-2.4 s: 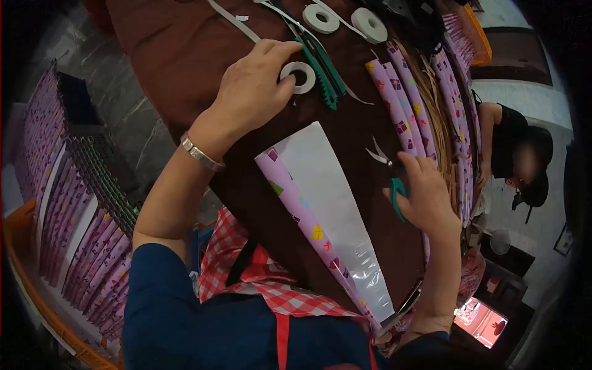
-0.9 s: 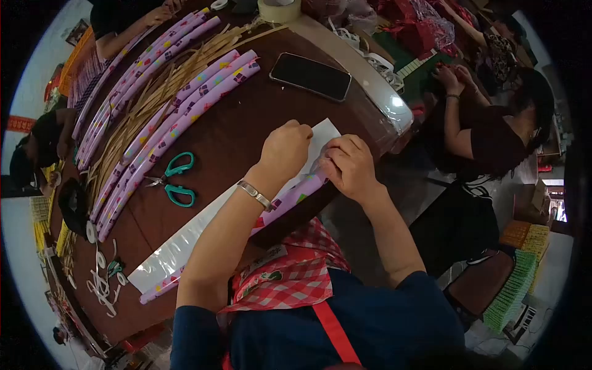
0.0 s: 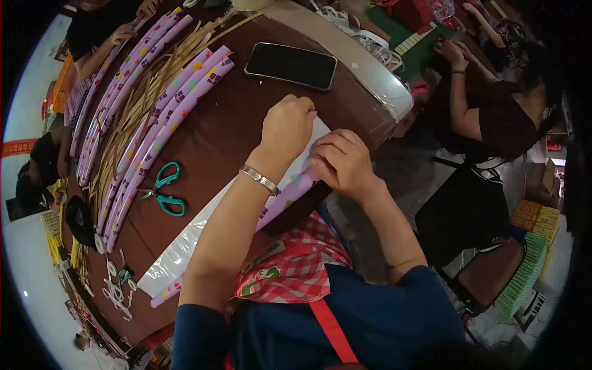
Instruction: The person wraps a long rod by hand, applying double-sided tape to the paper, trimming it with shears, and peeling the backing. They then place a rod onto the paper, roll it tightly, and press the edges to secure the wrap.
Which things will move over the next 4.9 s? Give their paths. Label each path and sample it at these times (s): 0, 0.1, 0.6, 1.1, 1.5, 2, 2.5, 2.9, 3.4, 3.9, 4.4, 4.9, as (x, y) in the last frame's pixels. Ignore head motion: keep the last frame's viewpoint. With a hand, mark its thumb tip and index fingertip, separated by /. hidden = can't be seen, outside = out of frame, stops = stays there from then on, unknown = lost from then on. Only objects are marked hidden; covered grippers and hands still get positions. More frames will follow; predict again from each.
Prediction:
purple gift-print wrapping paper roll: (270, 205) (270, 206) (270, 206) (269, 207) (265, 208) (261, 208) (239, 221) (231, 226) (229, 235) (221, 242) (253, 216) (253, 216)
long thin brown strip: hidden hidden hidden hidden hidden hidden hidden hidden hidden hidden (127, 155) (154, 234)
white tape backing strip: hidden hidden hidden hidden hidden hidden (205, 186) (141, 288) (155, 282) hidden hidden hidden
left hand: (313, 112)/(309, 111) (313, 111)/(308, 112) (313, 113)/(307, 111) (311, 111)/(306, 111) (309, 112)/(306, 109) (300, 110)/(304, 106) (172, 205)/(172, 201) (138, 293)/(137, 292) (142, 299)/(141, 294) (111, 259)/(108, 256) (127, 163)/(125, 160) (153, 238)/(144, 230)
right hand: (312, 163)/(318, 154) (312, 161)/(318, 153) (313, 161)/(318, 153) (312, 160)/(319, 154) (314, 159)/(319, 153) (314, 158)/(319, 152) (310, 158)/(313, 150) (309, 155)/(314, 149) (306, 163)/(310, 153) (281, 183)/(284, 171) (267, 197)/(266, 184) (198, 225)/(167, 226)

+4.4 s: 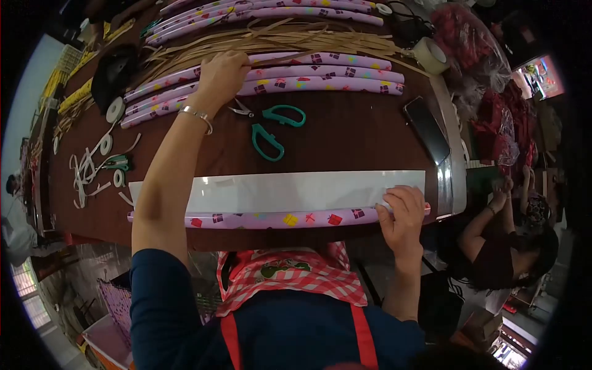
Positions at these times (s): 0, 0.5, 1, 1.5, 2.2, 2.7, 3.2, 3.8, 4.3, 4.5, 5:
long thin brown strip: (254, 61) (299, 167) (260, 176) (248, 180) (363, 191) (359, 180) (357, 177) stops
left hand: (249, 67)/(245, 62) (284, 167)/(291, 152) (251, 183)/(250, 170) (228, 179)/(228, 179) (362, 192)/(362, 192) (355, 180)/(356, 178) (354, 177)/(354, 175) (354, 176)/(354, 174) (351, 176)/(351, 175) stops
right hand: (377, 207)/(386, 199) (347, 193)/(353, 178) (355, 212)/(361, 200) (411, 195)/(412, 196) (421, 209)/(424, 208) (431, 182)/(431, 183) (432, 178)/(431, 179) (430, 177)/(430, 178) stops

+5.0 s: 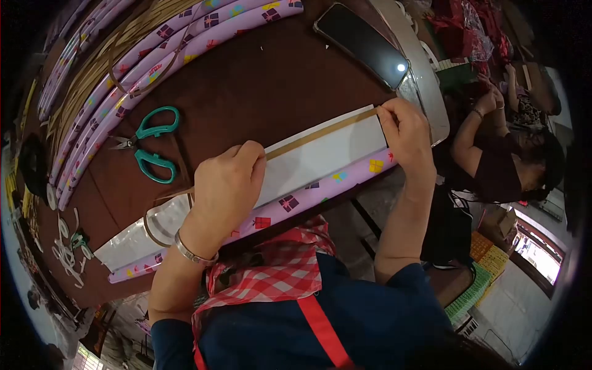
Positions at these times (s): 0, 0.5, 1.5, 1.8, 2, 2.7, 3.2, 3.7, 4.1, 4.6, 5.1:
long thin brown strip: (266, 155) (267, 156) (266, 155) (186, 188) (217, 187) (187, 199) (178, 205) (190, 202) (186, 201) stops
left hand: (260, 158)/(257, 159) (260, 158)/(256, 160) (258, 157)/(253, 156) (250, 175)/(244, 173) (211, 198)/(208, 193) (118, 256)/(113, 247) (146, 237)/(138, 230) (180, 215)/(173, 217) (159, 219)/(156, 224) (157, 217)/(154, 220) (158, 215)/(153, 218)
right hand: (382, 110)/(386, 112) (381, 109)/(386, 109) (275, 203)/(272, 175) (276, 201)/(274, 174) stops

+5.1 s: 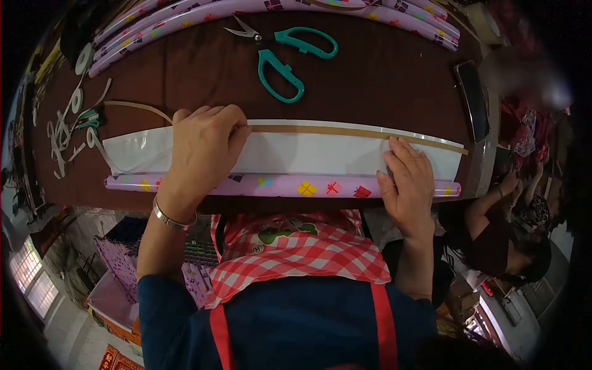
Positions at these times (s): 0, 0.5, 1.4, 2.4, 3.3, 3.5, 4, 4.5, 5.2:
long thin brown strip: (291, 129) (293, 129) (271, 125) (237, 121) (228, 123) (234, 122) stops
left hand: (243, 129)/(236, 129) (244, 128)/(237, 128) (212, 140)/(207, 132) (122, 142)/(119, 140) (98, 153)/(95, 145) (105, 155)/(99, 149) (92, 152)/(94, 153) (86, 125)/(90, 126) (147, 144)/(144, 142)
right hand: (378, 175)/(386, 154) (346, 182)/(356, 153) (280, 190)/(284, 148) (263, 187)/(258, 149) stops

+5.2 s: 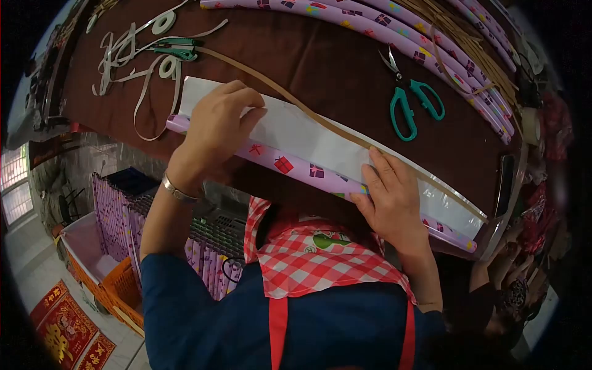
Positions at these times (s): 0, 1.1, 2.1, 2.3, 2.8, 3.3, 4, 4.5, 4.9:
left hand: (256, 107)/(254, 103) (275, 105)/(274, 101) (107, 84)/(109, 82) (102, 84)/(105, 83) (204, 49)/(210, 41) (157, 66)/(157, 68) (180, 80)/(181, 83) stops

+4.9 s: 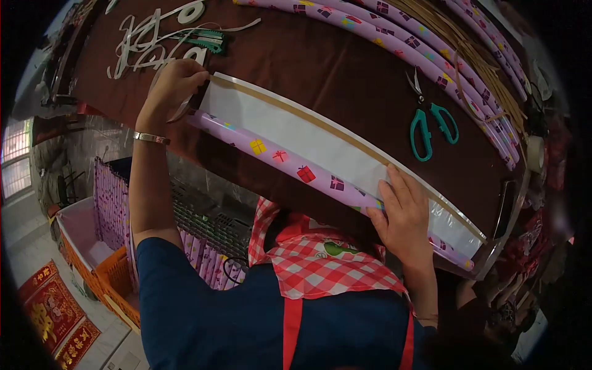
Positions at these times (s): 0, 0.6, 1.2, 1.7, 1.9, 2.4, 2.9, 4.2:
purple gift-print wrapping paper roll: (338, 172) (338, 172) (338, 172) (338, 172) (338, 172) (349, 176) (355, 175) (355, 181)
long thin brown strip: (350, 139) (349, 138) (353, 136) (353, 136) (353, 136) (353, 136) (353, 136) (351, 163)
left hand: (205, 75)/(204, 76) (207, 76)/(200, 75) (247, 122)/(245, 97) (331, 179)/(338, 141) (341, 195)/(348, 150) (319, 194)/(334, 167) (325, 192)/(336, 172) (321, 186)/(328, 161)
right hand: (369, 211)/(384, 183) (368, 212)/(384, 183) (367, 211)/(384, 183) (365, 210)/(383, 187) (371, 212)/(392, 190) (432, 236)/(450, 222) (419, 247)/(439, 236) (425, 240)/(444, 229)

